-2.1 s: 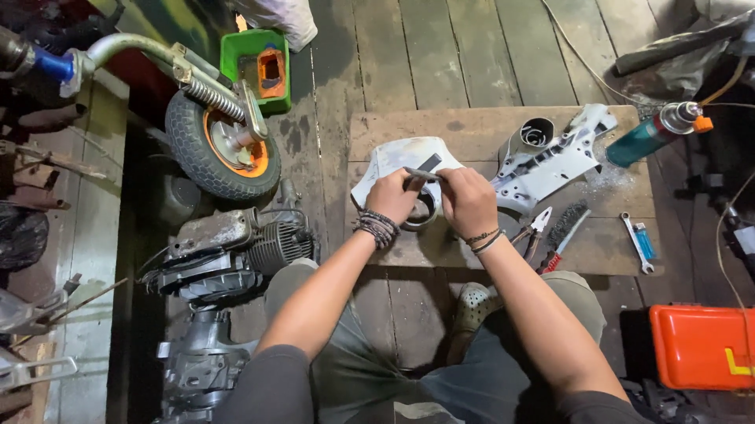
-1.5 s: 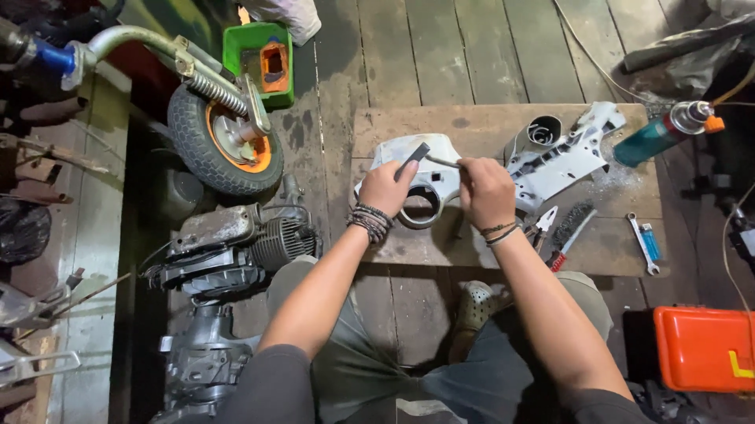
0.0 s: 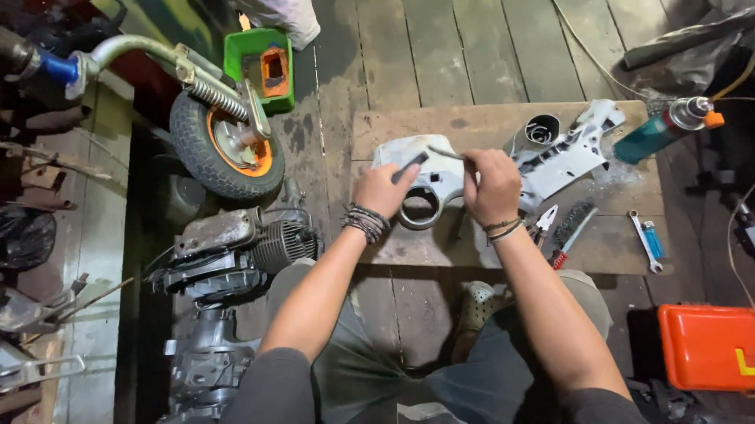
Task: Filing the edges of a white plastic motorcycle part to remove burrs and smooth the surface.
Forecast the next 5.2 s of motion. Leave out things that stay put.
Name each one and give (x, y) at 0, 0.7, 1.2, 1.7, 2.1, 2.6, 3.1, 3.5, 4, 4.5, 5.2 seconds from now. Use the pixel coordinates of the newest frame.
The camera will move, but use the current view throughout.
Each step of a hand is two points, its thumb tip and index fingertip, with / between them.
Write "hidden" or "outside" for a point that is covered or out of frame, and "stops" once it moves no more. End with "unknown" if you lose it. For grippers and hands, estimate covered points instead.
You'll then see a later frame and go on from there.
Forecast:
gray rectangular sharpening stone: (410, 167) (407, 171) (413, 177) (419, 182) (416, 181) (420, 186) (417, 183) stops
dark metal scraping blade: (449, 155) (447, 167) (458, 160) (454, 164) (460, 165) (449, 175) (458, 167) (448, 181) (463, 167) (466, 168) (456, 169)
left hand: (416, 166)/(395, 192) (416, 172)/(387, 194) (420, 175)/(391, 195) (429, 184)/(401, 198) (426, 184)/(394, 195) (429, 188)/(401, 198) (427, 188)/(395, 196) stops
right hand: (469, 160)/(462, 157) (459, 174)/(455, 167) (473, 166)/(469, 162) (466, 171)/(464, 166) (475, 172)/(472, 168) (466, 176)/(460, 171) (473, 176)/(466, 167) (466, 187)/(458, 177) (484, 176)/(474, 167) (488, 174)/(476, 166) (473, 172)/(466, 171)

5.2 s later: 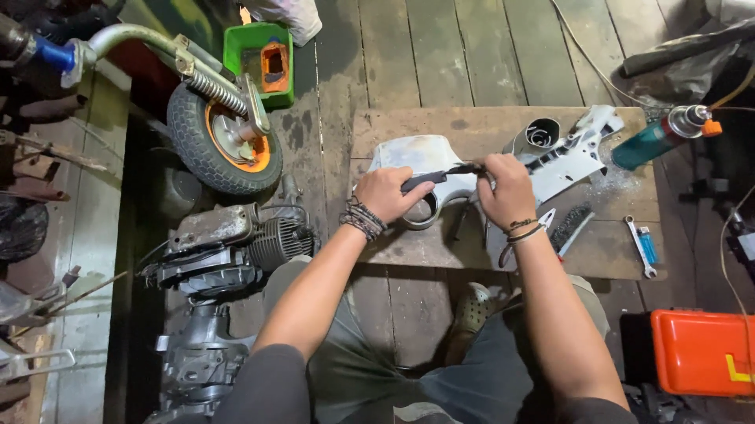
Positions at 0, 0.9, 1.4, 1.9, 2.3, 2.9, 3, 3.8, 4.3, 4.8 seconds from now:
gray rectangular sharpening stone: (423, 181) (427, 178) (426, 181) (428, 192) (430, 194) (434, 188) (436, 191) (421, 171) (425, 178) (433, 184)
dark metal scraping blade: (466, 170) (479, 164) (474, 169) (456, 189) (466, 183) (475, 176) (476, 172) (456, 167) (447, 165) (442, 166)
left hand: (431, 187)/(400, 191) (434, 183)/(404, 190) (433, 186)/(402, 193) (438, 200)/(411, 198) (436, 202)/(408, 202) (440, 194)/(411, 200) (440, 196)/(413, 201) (424, 177)/(412, 185) (422, 190)/(426, 170) (429, 192)/(432, 180)
right hand: (483, 173)/(477, 171) (496, 172)/(488, 163) (490, 180)/(483, 170) (482, 195)/(470, 185) (491, 189)/(478, 181) (497, 184)/(488, 176) (495, 184)/(484, 175) (472, 194)/(472, 158) (467, 205)/(454, 165) (467, 209)/(450, 169)

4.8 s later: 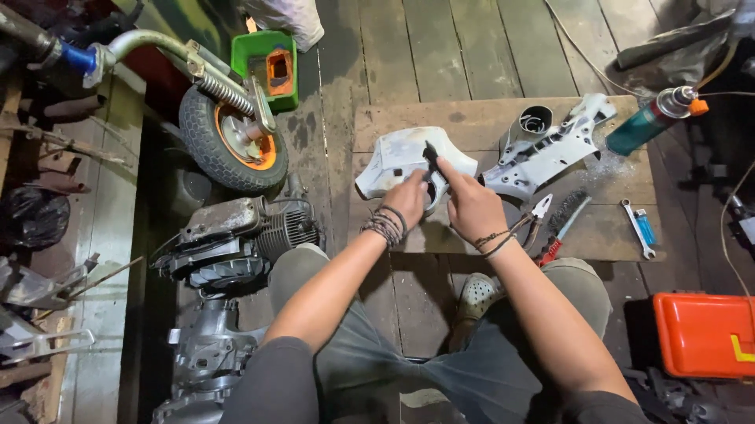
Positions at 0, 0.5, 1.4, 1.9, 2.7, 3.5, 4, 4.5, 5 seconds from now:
gray rectangular sharpening stone: (426, 177) (429, 178) (433, 181) (426, 175) (431, 179) (433, 178) (424, 170) (417, 162) (421, 170)
left hand: (422, 184)/(425, 174) (426, 188)/(426, 179) (425, 189)/(428, 178) (417, 185)/(419, 179) (423, 188)/(426, 182) (425, 189)/(431, 181) (418, 180)/(419, 173) (411, 171)/(412, 166) (415, 175)/(417, 170)

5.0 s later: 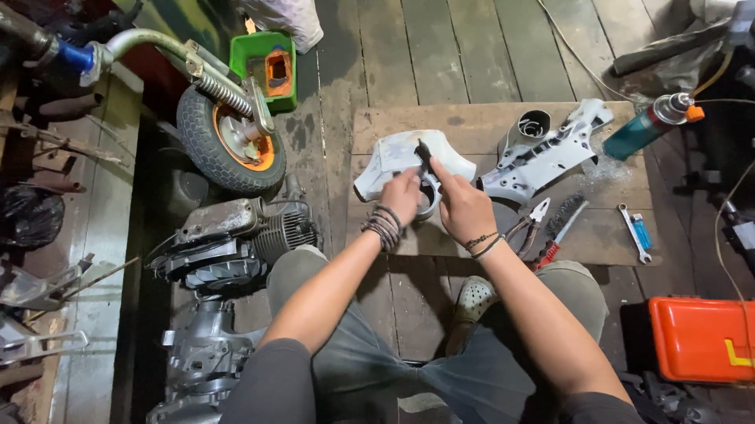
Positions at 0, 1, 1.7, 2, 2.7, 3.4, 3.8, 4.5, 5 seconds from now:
gray rectangular sharpening stone: (421, 172) (427, 188) (418, 167) (418, 180) (426, 188) (426, 187) (421, 178) (408, 160) (414, 164)
left hand: (415, 177)/(417, 172) (423, 193)/(428, 210) (411, 169)/(413, 194) (414, 175)/(415, 191) (424, 192)/(423, 204) (424, 193)/(425, 200) (413, 180)/(419, 188) (402, 165)/(408, 190) (408, 174)/(411, 167)

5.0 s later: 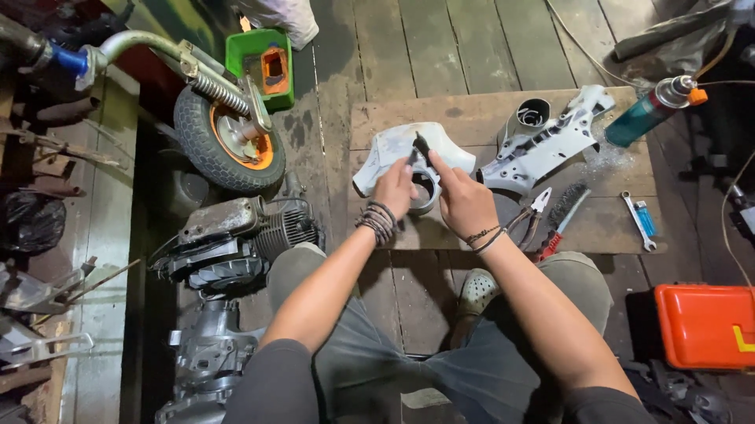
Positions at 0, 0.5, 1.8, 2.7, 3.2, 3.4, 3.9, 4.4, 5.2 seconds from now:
gray rectangular sharpening stone: (412, 159) (427, 175) (428, 176) (417, 173) (407, 160) (422, 181) (421, 179) (419, 170) (419, 168)
left hand: (406, 169)/(409, 162) (422, 184)/(423, 177) (423, 182)/(426, 178) (409, 174)/(419, 185) (400, 165)/(413, 181) (420, 185)/(430, 197) (411, 182)/(419, 183) (410, 172)/(422, 185) (412, 171)/(418, 185)
right hand: (447, 186)/(431, 151) (446, 185)/(430, 149) (444, 185)/(429, 150) (442, 192)/(422, 159) stops

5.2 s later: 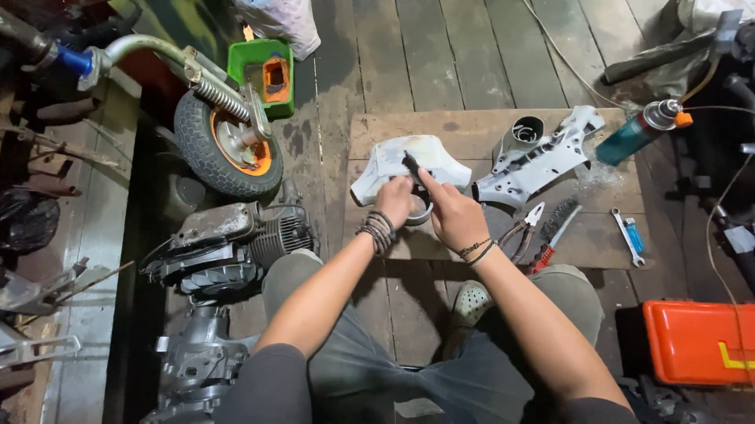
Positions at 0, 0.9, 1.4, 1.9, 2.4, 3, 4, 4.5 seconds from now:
left hand: (409, 182)/(414, 196) (404, 182)/(413, 195) (408, 187)/(416, 194) (412, 197)/(422, 205) (401, 183)/(410, 193) (411, 197)/(420, 206) (406, 184)/(414, 198) (418, 198)/(426, 210)

